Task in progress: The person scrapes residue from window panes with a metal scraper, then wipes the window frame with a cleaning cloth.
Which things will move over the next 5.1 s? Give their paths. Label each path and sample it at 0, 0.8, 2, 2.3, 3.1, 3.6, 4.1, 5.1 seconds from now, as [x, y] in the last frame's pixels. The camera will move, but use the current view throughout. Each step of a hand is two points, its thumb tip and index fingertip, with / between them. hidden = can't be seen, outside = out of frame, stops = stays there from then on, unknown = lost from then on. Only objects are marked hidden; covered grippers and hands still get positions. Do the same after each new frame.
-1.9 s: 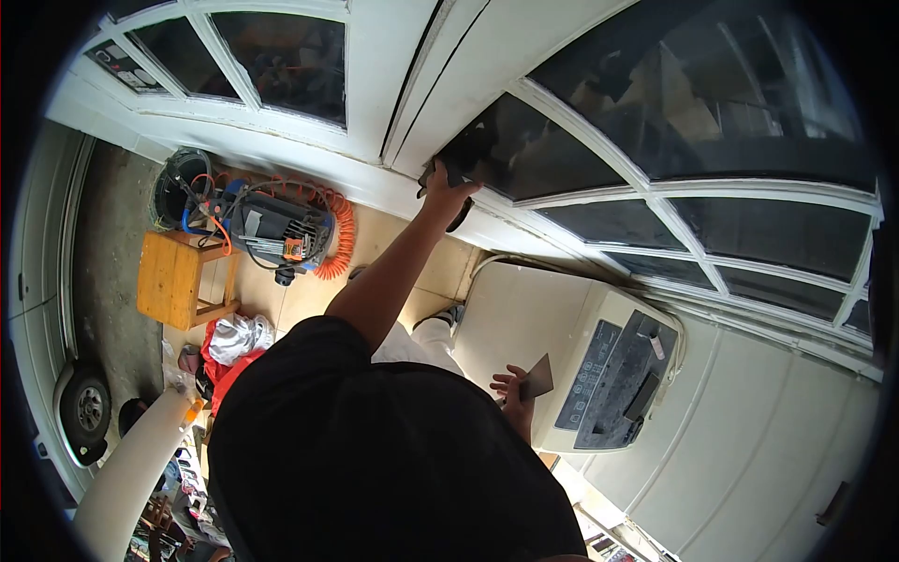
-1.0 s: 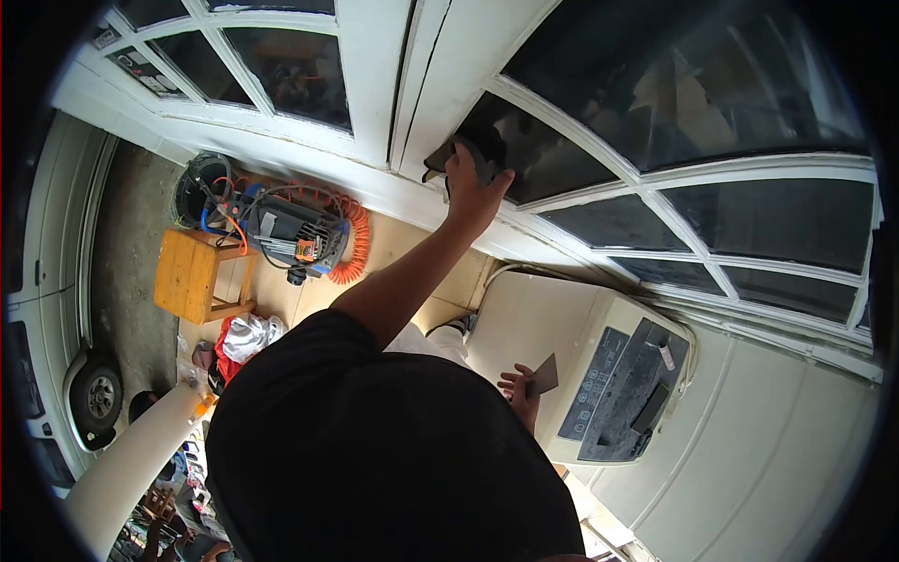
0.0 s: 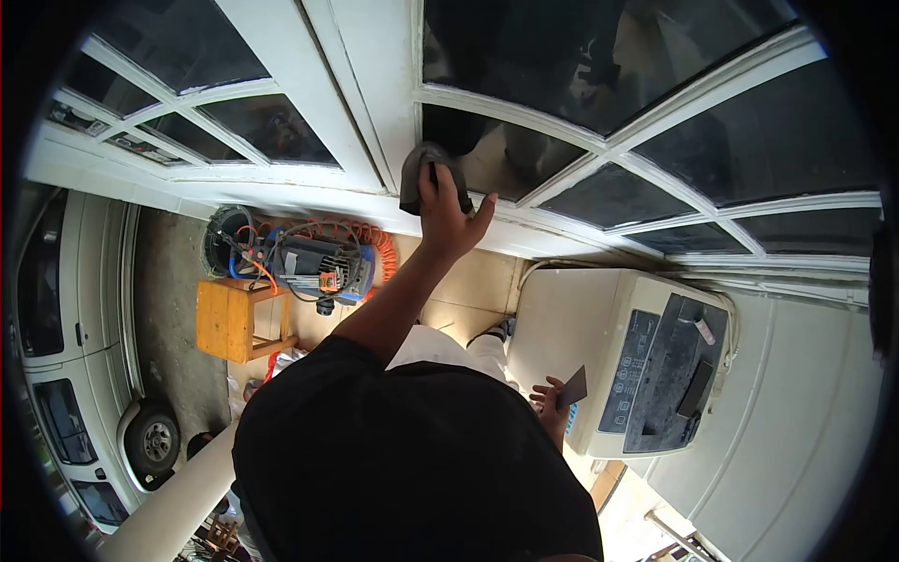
dark gray cleaning cloth: [431, 177] [529, 176] [436, 202] [411, 209] [217, 322] [231, 325] [231, 325] hidden
metal scraper: [572, 391] [573, 401] [564, 403] [547, 387] [524, 330] [510, 343] [562, 329] [662, 262]
left hand: [495, 198]/[441, 157] [587, 226]/[567, 167] [464, 212]/[423, 186] [442, 239]/[397, 206] [225, 334]/[220, 342] [338, 341]/[330, 334] [414, 300]/[411, 296] [619, 270]/[613, 243]
right hand: [554, 386]/[548, 377] [557, 399]/[551, 391] [547, 400]/[543, 395] [528, 388]/[524, 381] [506, 344]/[505, 341] [505, 358]/[513, 351] [564, 354]/[570, 328] [659, 280]/[654, 271]

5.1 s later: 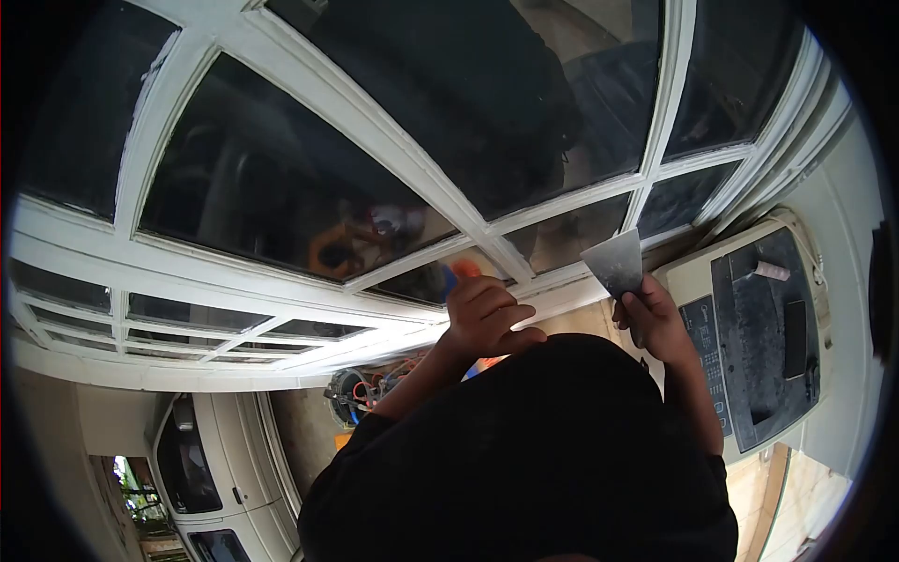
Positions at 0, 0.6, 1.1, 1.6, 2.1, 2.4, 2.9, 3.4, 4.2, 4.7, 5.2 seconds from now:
metal scraper: [620, 274] [571, 255] [543, 245] [532, 243] [537, 239] [539, 238] [536, 238] [537, 238] [539, 239] [549, 244] [522, 244]
left hand: [544, 329]/[525, 311] [513, 265]/[439, 217] [509, 252]/[442, 195] [508, 248]/[443, 193] unknown
right hand: [626, 295]/[617, 288] [575, 282]/[573, 282] [542, 267]/[543, 272] [531, 267]/[532, 264] [536, 260]/[537, 265] [538, 260]/[541, 265] [536, 262]/[535, 258] [535, 260]/[534, 257] [537, 261]/[538, 261] [545, 264]/[547, 272] [524, 262]/[527, 261]

